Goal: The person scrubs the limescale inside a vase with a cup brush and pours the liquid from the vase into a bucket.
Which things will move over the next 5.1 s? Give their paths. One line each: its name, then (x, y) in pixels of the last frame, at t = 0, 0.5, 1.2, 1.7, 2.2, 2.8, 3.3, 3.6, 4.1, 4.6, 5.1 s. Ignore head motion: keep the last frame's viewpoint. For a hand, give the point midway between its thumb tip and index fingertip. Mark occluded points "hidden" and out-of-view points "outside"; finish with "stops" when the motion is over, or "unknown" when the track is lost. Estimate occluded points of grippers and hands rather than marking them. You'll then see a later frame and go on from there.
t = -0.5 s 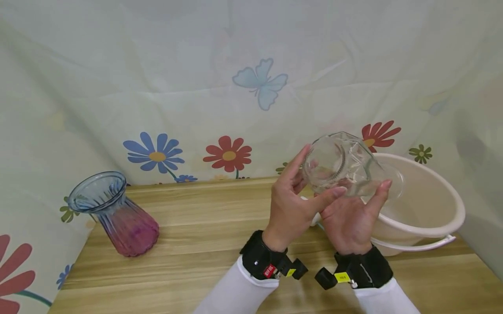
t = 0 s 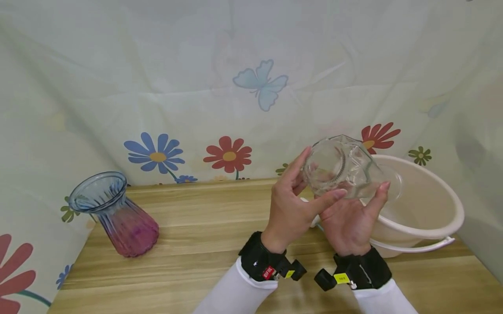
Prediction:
clear glass vase: (351, 170) (350, 171) (347, 178) (331, 183) (297, 197) (265, 200) (248, 194) (225, 184) (206, 178) (193, 173) (184, 175)
left hand: (325, 169) (326, 171) (317, 175) (303, 192) (282, 211) (269, 212) (252, 204) (235, 192) (216, 185) (202, 180) (192, 182)
right hand: (366, 170) (364, 170) (360, 166) (340, 172) (299, 184) (264, 194) (253, 190) (255, 192) (236, 196) (221, 192) (214, 190)

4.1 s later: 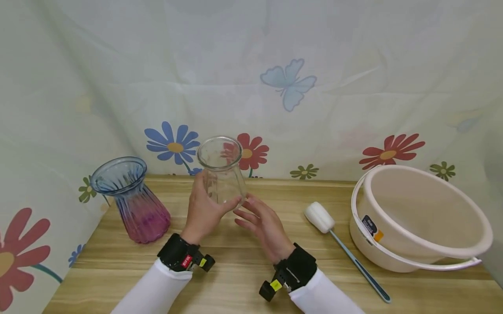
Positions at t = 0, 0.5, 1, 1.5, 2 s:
clear glass vase: (222, 173) (209, 167) (199, 168) (194, 172) (191, 173)
left hand: (231, 181) (217, 175) (207, 176) (201, 179) (199, 180)
right hand: (251, 194) (236, 189) (228, 186) unknown

